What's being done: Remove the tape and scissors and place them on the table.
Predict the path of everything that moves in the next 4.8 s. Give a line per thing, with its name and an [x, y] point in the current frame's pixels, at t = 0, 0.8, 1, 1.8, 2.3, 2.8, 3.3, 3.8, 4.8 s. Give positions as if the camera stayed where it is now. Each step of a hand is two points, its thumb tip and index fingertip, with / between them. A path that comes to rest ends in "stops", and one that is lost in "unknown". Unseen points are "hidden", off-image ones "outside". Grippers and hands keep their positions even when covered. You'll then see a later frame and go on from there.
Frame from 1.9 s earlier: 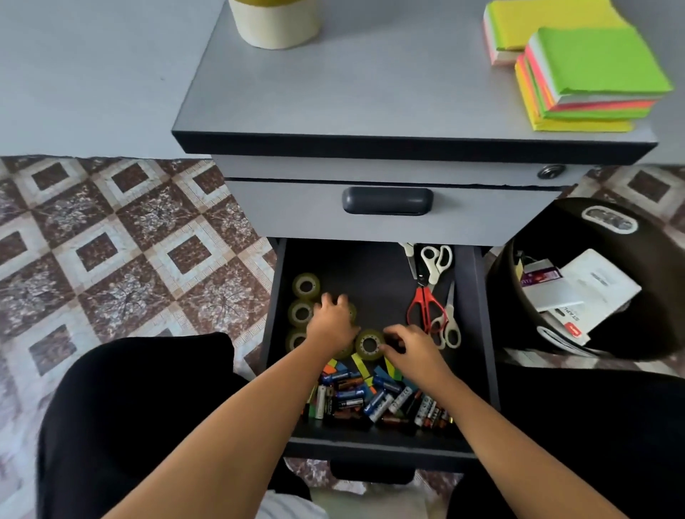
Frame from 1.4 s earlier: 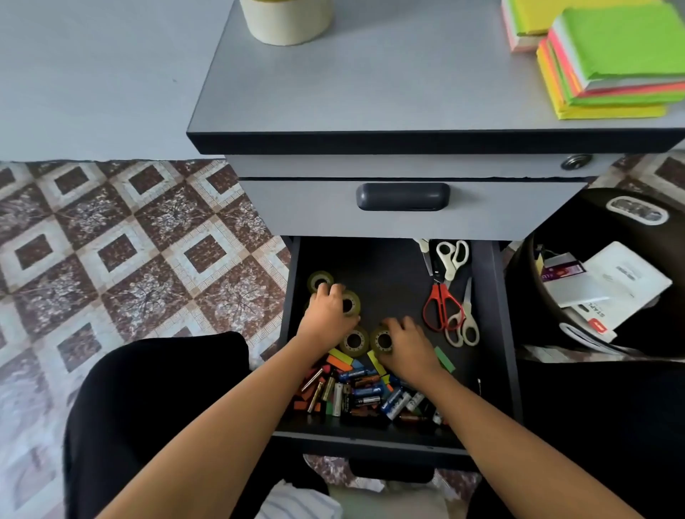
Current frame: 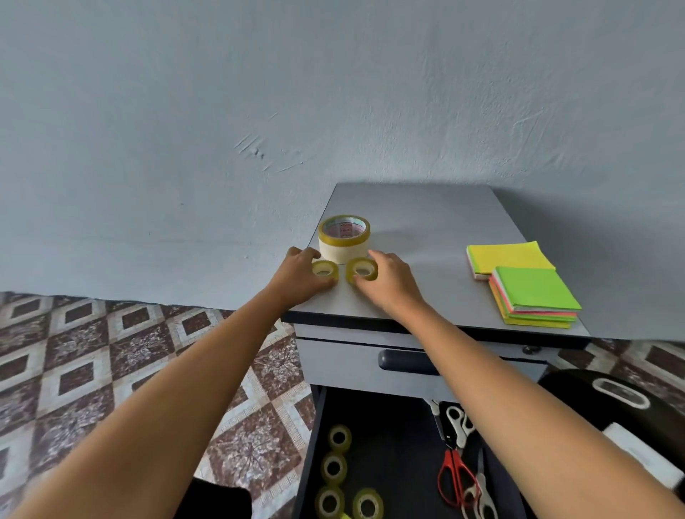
small yellow tape roll: [367, 505] [367, 505] [367, 505] [372, 504] [334, 449] [316, 442] [336, 386] [322, 263] [324, 257]
small yellow tape roll: [330, 502] [330, 502] [330, 502] [330, 502] [330, 502] [336, 499] [382, 391] [364, 264] [358, 260]
left hand: [335, 278]/[319, 254] [344, 307]/[333, 282] [371, 396]/[365, 372] outside/[365, 476] [342, 467]/[335, 424] [324, 458]/[318, 417] [348, 399]/[337, 355] [333, 271]/[314, 243] [333, 269]/[313, 249]
right hand: [353, 274]/[368, 249] [373, 307]/[380, 282] [399, 384]/[401, 363] [411, 508]/[410, 491] outside/[349, 491] [331, 512]/[346, 486] [376, 410]/[390, 366] [354, 279]/[363, 267] [348, 269]/[368, 253]

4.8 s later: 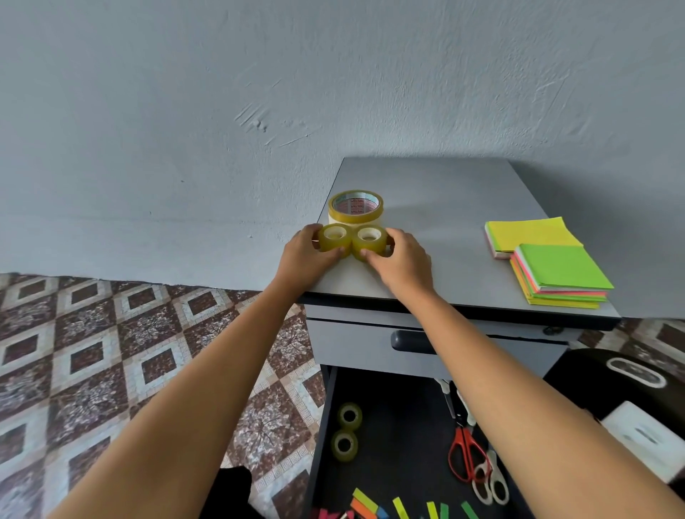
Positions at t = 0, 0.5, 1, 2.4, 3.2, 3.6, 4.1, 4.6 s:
small yellow tape roll: [344, 445] [344, 445] [344, 445] [360, 464] [380, 454] [371, 390] [331, 227] [332, 228]
small yellow tape roll: [350, 415] [350, 415] [350, 415] [349, 412] [382, 383] [407, 327] [384, 229] [372, 229]
left hand: [344, 248]/[323, 227] [333, 250]/[312, 221] [392, 434]/[379, 415] [370, 475]/[353, 455] [389, 465]/[369, 433] [380, 405]/[364, 364] [344, 237]/[318, 209] [343, 238]/[310, 211]
right hand: [361, 247]/[381, 231] [381, 260]/[401, 232] [428, 438]/[429, 416] [356, 420]/[356, 399] [373, 394]/[377, 362] [397, 340]/[396, 295] [371, 244]/[382, 220] [362, 240]/[384, 213]

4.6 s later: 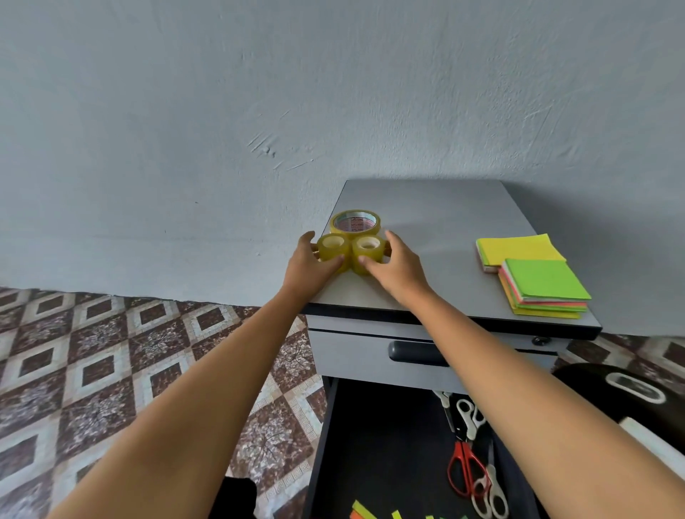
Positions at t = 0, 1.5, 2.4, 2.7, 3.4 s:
red-handled scissors: hidden [461, 446] [473, 455] [481, 463] [467, 485]
white-handled scissors: [444, 400] [444, 400] [444, 400] [444, 404] [411, 444]
left hand: [342, 255]/[313, 231] [434, 454]/[434, 448] [442, 427]/[436, 423] [445, 416]/[429, 408] [405, 479]/[405, 483]
right hand: [359, 257]/[380, 233] [466, 451]/[461, 445] [476, 457]/[476, 453] [481, 466]/[478, 463] [470, 491]/[468, 478]

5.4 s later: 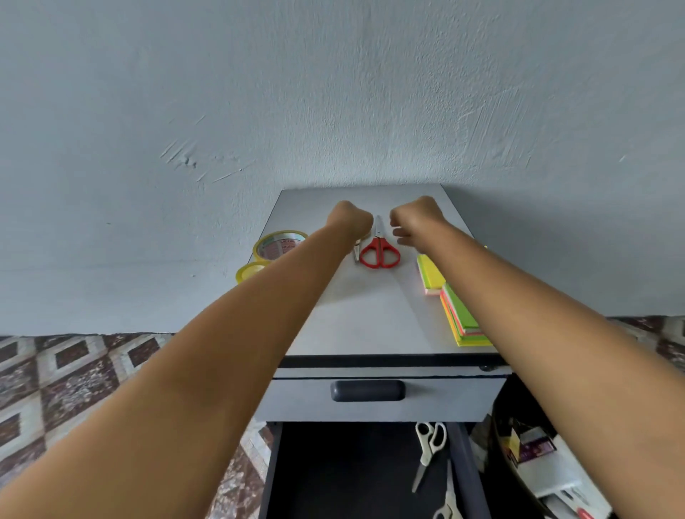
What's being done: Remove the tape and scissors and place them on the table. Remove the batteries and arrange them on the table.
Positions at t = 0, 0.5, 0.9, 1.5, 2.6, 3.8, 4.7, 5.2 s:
white-handled scissors: [429, 445] [429, 445] [429, 445] [429, 445] [375, 466] [357, 229] [356, 243] [356, 243]
beige-handled scissors: [448, 505] [448, 505] [448, 505] [446, 512] [427, 502] [390, 236] [383, 249] [383, 249]
left hand: [355, 224]/[361, 227] [399, 376]/[413, 372] [408, 491]/[416, 486] [416, 477]/[405, 460] [369, 515]/[366, 512] [360, 252]/[358, 246] [358, 233]/[360, 235] [360, 455]/[369, 455]
right hand: [393, 220]/[391, 218] [438, 360]/[425, 360] [445, 499]/[433, 490] [454, 503]/[451, 489] [423, 497]/[423, 488] [397, 230]/[400, 227] [395, 218]/[390, 229] [411, 470]/[398, 474]

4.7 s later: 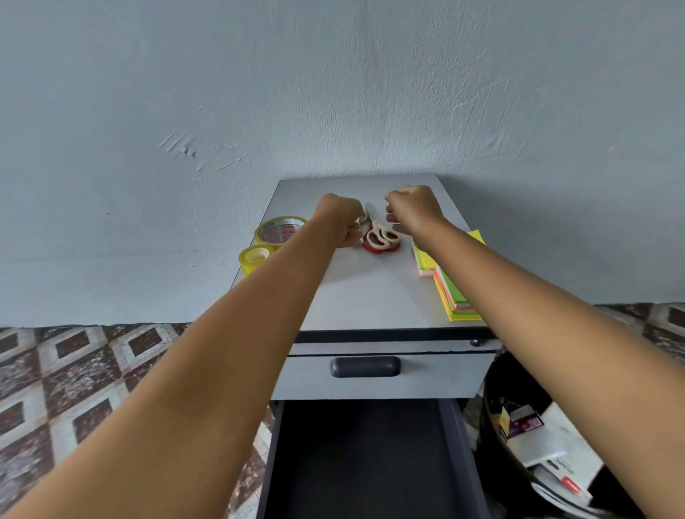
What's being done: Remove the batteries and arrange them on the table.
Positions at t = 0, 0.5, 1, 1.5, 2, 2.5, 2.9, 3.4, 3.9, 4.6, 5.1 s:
bunch of blue and silver batteries: outside outside outside outside outside outside outside [385, 507] [402, 375] [409, 262] [399, 274]
bunch of blue and copper batteries: outside outside outside outside outside outside outside outside [373, 397] [383, 270] [379, 278]
left hand: [356, 217]/[358, 217] [359, 422]/[367, 422] outside outside outside outside outside outside [371, 404]/[371, 396] [383, 271]/[380, 268] [390, 266]/[372, 268]
right hand: [391, 202]/[386, 213] [406, 434]/[394, 436] outside outside outside outside outside [379, 510]/[382, 511] [392, 368]/[392, 350] [393, 253]/[403, 245] [394, 265]/[402, 260]

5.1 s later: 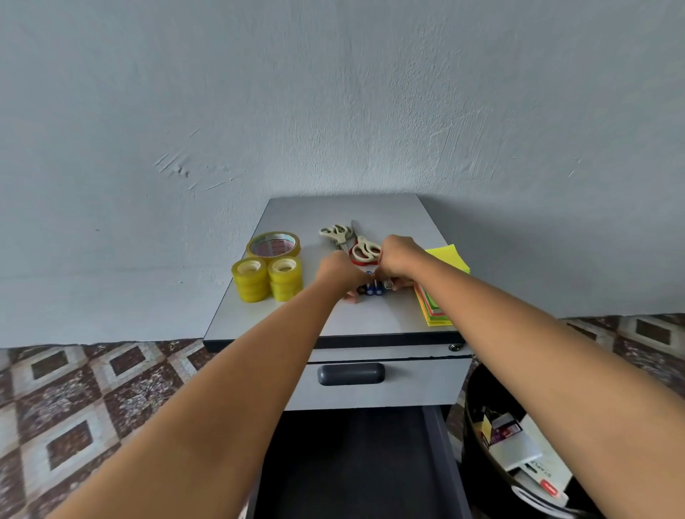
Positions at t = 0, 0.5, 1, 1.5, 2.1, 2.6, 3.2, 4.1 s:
bunch of blue and copper batteries: [364, 289] [368, 282] [375, 278] [375, 277] [374, 277] [374, 284] [374, 284] hidden
left hand: [374, 278]/[357, 279] [367, 293]/[366, 277] [377, 287]/[372, 271] [379, 284]/[372, 272] [377, 289]/[371, 271] [361, 358]/[360, 341] outside outside
right hand: [378, 277]/[385, 273] [393, 276]/[387, 267] [391, 288]/[385, 269] [391, 285]/[384, 269] [391, 286]/[383, 266] [389, 337]/[386, 326] outside outside

